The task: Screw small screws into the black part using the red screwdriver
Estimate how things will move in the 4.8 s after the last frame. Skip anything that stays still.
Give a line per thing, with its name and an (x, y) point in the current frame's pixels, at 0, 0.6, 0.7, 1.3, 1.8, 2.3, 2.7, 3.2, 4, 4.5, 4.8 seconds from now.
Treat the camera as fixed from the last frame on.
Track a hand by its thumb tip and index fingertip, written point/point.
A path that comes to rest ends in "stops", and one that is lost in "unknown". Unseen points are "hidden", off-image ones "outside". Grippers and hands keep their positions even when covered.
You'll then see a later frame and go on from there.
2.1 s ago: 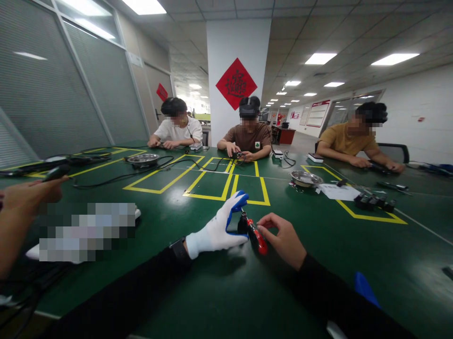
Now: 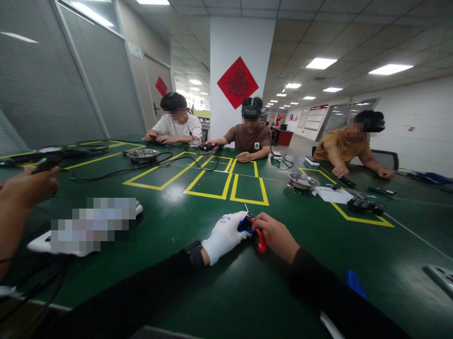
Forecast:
red and black screwdriver: (260, 239) (279, 204) (299, 202) (320, 206) (299, 216) (300, 216) (286, 202) (299, 213) (306, 199) (299, 196) (299, 200)
left hand: (250, 233)/(252, 221) (255, 234)/(252, 209) (258, 235)/(248, 202) (253, 230)/(257, 210) (255, 233)/(259, 213) (258, 230)/(259, 215) (257, 230)/(261, 217) (256, 230)/(259, 215) (261, 229)/(265, 219) (260, 231)/(264, 217) (258, 232)/(262, 216)
right hand: (265, 227)/(255, 232) (275, 206)/(272, 199) (283, 203)/(280, 197) (302, 211)/(295, 207) (279, 221)/(275, 217) (278, 220)/(273, 215) (279, 212)/(272, 203) (278, 216)/(276, 206) (277, 215)/(281, 212) (281, 211)/(281, 204) (281, 212)/(281, 201)

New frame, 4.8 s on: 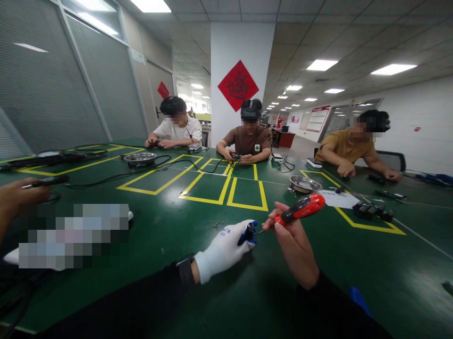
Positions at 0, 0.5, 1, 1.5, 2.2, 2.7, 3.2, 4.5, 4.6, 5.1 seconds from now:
red and black screwdriver: (294, 212) (301, 217) (308, 238) (294, 219) (297, 228) (299, 228) (306, 237) (300, 231) stops
left hand: (253, 242)/(258, 224) (254, 242)/(259, 228) (253, 242)/(257, 225) (253, 243)/(256, 224) (251, 246)/(254, 224) (254, 246)/(254, 224) (254, 241)/(253, 233) (254, 245)/(255, 228) stops
right hand: (278, 221)/(278, 209) (281, 227)/(277, 221) (274, 228)/(278, 234) (275, 229)/(271, 224) (275, 234)/(270, 226) (276, 233)/(271, 226) (274, 231)/(285, 231) (272, 233)/(271, 231) stops

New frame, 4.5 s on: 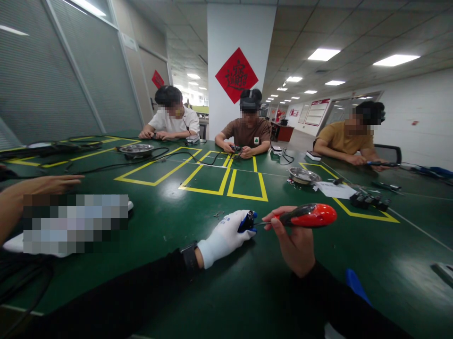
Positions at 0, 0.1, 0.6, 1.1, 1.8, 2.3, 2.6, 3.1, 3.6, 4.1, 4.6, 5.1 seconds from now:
red and black screwdriver: (301, 217) (302, 217) (301, 217) (301, 216) (301, 212) (303, 217) (295, 207) (318, 205) (303, 213) (287, 212) (267, 213) (274, 209)
left hand: (255, 232)/(255, 216) (255, 232)/(256, 216) (255, 232)/(256, 217) (256, 232)/(255, 218) (255, 229)/(254, 225) (255, 230)/(254, 224) (255, 229)/(255, 221) (256, 233)/(247, 198) (251, 231)/(252, 198) (238, 209)/(236, 181) (211, 186)/(217, 182) (226, 196)/(229, 190)
right hand: (273, 219)/(272, 218) (273, 218)/(272, 218) (273, 219)/(273, 216) (273, 218)/(274, 216) (274, 214)/(277, 202) (276, 216)/(286, 212) (274, 216)/(270, 211) (304, 204)/(293, 202) (285, 206)/(289, 203) (275, 209)/(279, 205) (266, 211)/(267, 207) (276, 208)/(275, 204)

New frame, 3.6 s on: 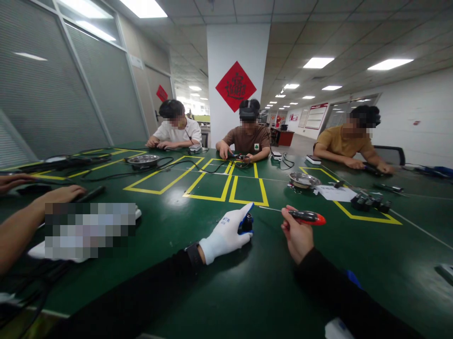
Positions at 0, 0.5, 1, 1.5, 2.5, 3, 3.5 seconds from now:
red and black screwdriver: (300, 217) (285, 216) (267, 218) (273, 214) (273, 226) (266, 245) (266, 245)
left hand: (252, 235)/(253, 203) (240, 214)/(237, 188) (214, 193)/(220, 189) (229, 202)/(231, 196) (230, 202)/(233, 209) (245, 219)/(249, 219) (252, 230)/(251, 240)
right hand: (284, 211)/(288, 207) (275, 214)/(279, 210) (266, 216)/(267, 212) (276, 213)/(275, 208) (272, 230)/(265, 222) (267, 223)/(260, 219) (256, 234)/(255, 232)

